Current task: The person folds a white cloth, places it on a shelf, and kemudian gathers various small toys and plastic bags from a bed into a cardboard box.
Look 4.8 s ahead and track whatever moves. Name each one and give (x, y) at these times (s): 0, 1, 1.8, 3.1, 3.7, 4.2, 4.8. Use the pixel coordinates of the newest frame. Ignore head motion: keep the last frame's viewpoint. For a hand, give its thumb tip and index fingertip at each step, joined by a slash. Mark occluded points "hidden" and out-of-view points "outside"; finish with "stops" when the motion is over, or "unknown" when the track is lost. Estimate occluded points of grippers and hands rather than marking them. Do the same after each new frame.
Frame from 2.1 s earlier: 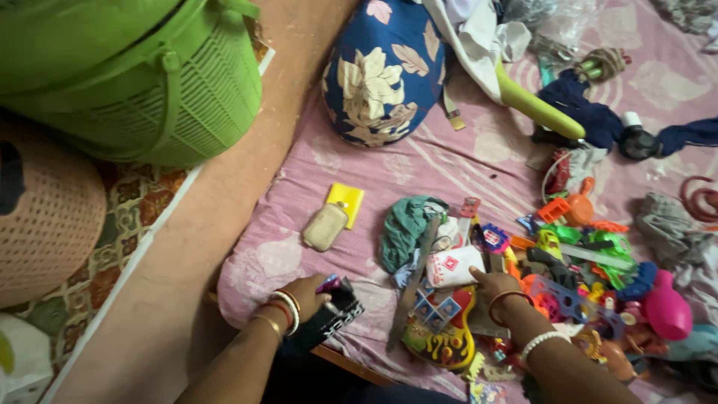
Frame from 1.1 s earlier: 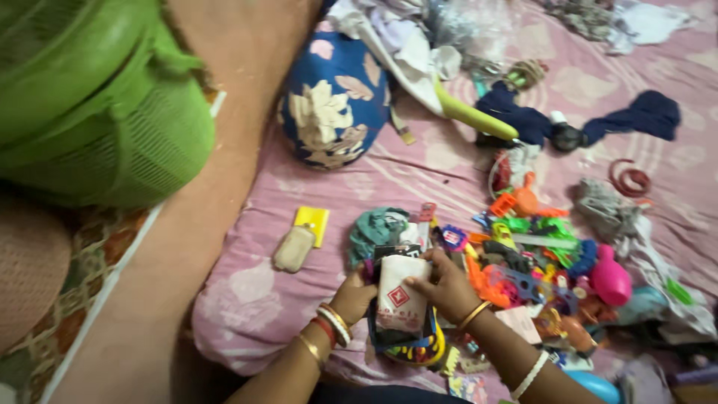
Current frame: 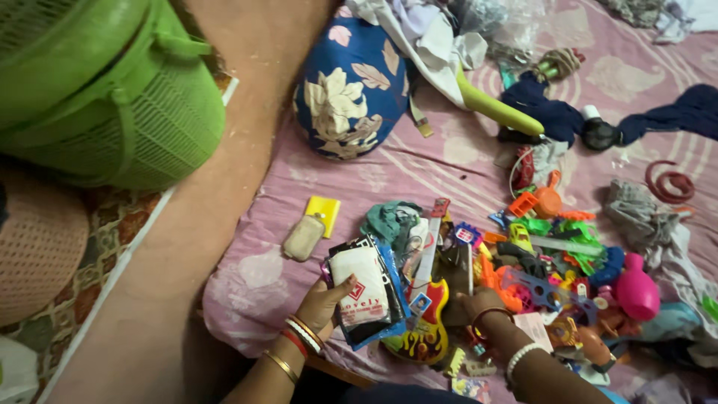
black and blue plastic bags: (376, 320) (318, 254) (391, 265) (72, 338) outside outside outside
dark brown notebook: (458, 294) (345, 293) (328, 340) outside outside outside outside
left hand: (354, 279)/(359, 268) (328, 265)/(333, 235) (330, 286)/(323, 247) outside outside outside outside
right hand: (460, 295)/(472, 301) (391, 289)/(394, 276) (362, 288)/(383, 244) (166, 344)/(175, 286) outside outside outside

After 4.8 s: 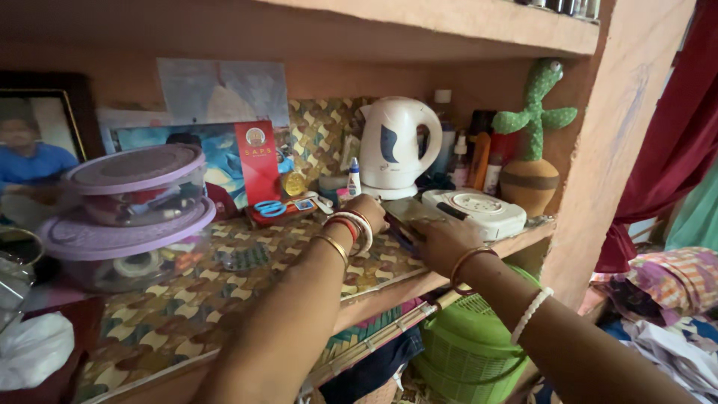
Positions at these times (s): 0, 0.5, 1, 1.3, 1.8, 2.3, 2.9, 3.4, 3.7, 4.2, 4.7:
black and blue plastic bags: (402, 236) (401, 231) (432, 247) stops
dark brown notebook: (413, 215) (419, 215) (422, 222) (434, 225) stops
left hand: (389, 227)/(376, 220) (375, 210)/(374, 212) (373, 185)/(375, 184) (411, 188)/(412, 171) (495, 371)/(493, 317) outside outside outside outside outside outside
right hand: (415, 238)/(410, 226) (416, 240)/(415, 221) (442, 221)/(438, 221) (502, 218)/(485, 220) (639, 383)/(640, 338) outside outside outside outside outside outside

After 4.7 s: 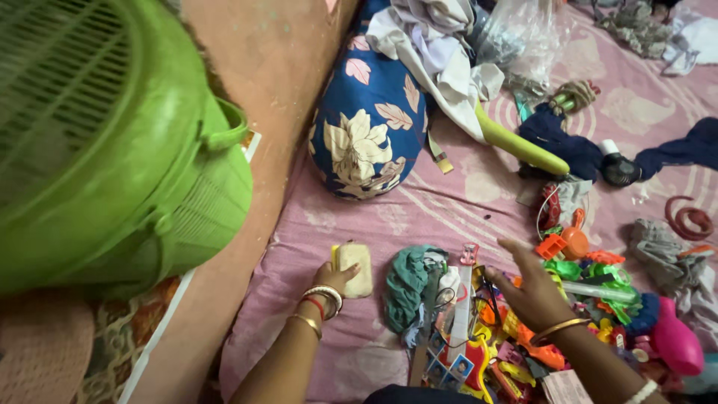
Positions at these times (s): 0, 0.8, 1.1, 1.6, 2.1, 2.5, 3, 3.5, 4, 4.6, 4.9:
beige pouch: (356, 269) (379, 289) (351, 286) outside hidden outside outside hidden hidden hidden hidden
flat yellow case: (335, 256) (328, 303) (281, 346) hidden hidden hidden hidden hidden hidden hidden hidden
left hand: (359, 267)/(346, 268) (363, 299)/(370, 288) (294, 384)/(252, 334) unknown
right hand: (489, 273)/(501, 243) (393, 298)/(392, 277) (378, 289)/(368, 276) outside unknown

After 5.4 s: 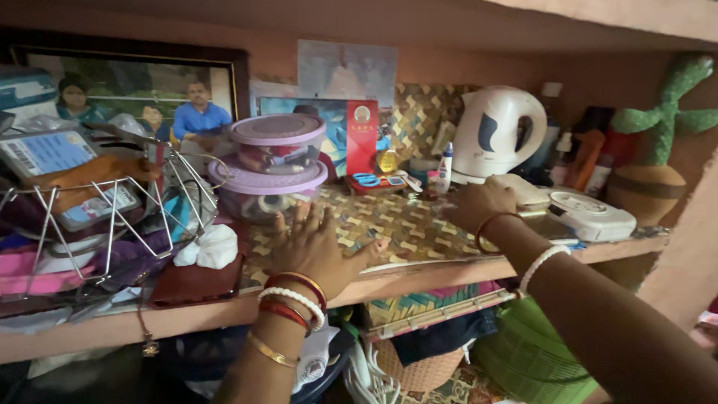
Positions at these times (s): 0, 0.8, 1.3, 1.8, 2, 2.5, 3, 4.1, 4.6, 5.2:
left hand: (380, 245)/(323, 204) (357, 233)/(325, 207) (355, 233)/(326, 206) (356, 232)/(328, 207) (357, 232)/(329, 206) (356, 232)/(330, 206) (354, 233)/(330, 205) (357, 231)/(332, 202) (358, 233)/(335, 205) (503, 313)/(472, 246)
right hand: (440, 214)/(463, 206) (462, 208)/(457, 203) (454, 219)/(457, 211) (436, 227)/(437, 223) (437, 235)/(430, 235) (394, 234)/(398, 232) (389, 229)/(393, 226) (399, 187)/(392, 191) (433, 189)/(429, 186) (608, 362)/(606, 313)

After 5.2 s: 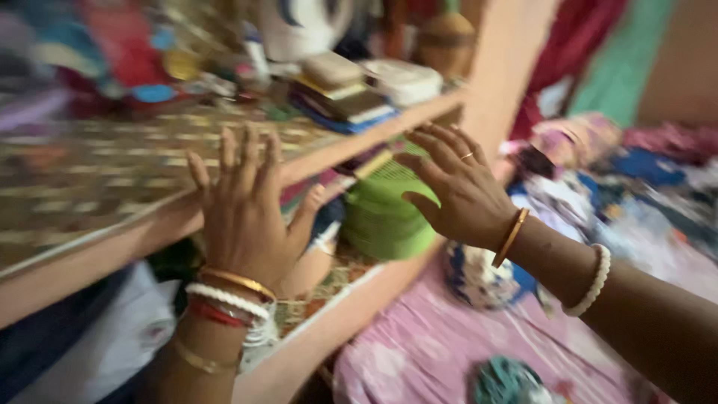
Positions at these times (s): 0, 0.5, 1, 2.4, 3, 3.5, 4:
yellow and red toy guitar: hidden outside outside outside outside outside (629, 364)
left hand: (313, 193)/(265, 136) (469, 316)/(457, 264) (540, 388)/(536, 336) (505, 396)/(508, 347) outside/(530, 362) outside/(614, 393) outside/(495, 375)
right hand: (409, 200)/(398, 159) (682, 360)/(704, 323) outside outside outside outside (656, 392)/(625, 298)

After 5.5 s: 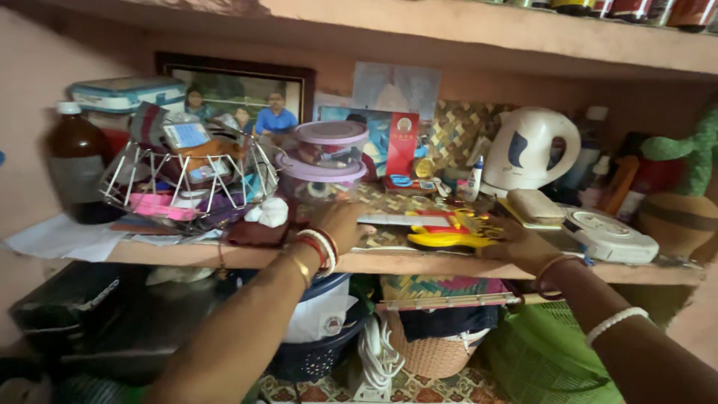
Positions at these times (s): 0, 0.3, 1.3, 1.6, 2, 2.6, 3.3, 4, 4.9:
left hand: (374, 229)/(374, 210) (369, 232)/(368, 216) (431, 396)/(406, 327) outside outside outside unknown
right hand: (481, 255)/(487, 222) (476, 255)/(480, 223) outside outside outside unknown

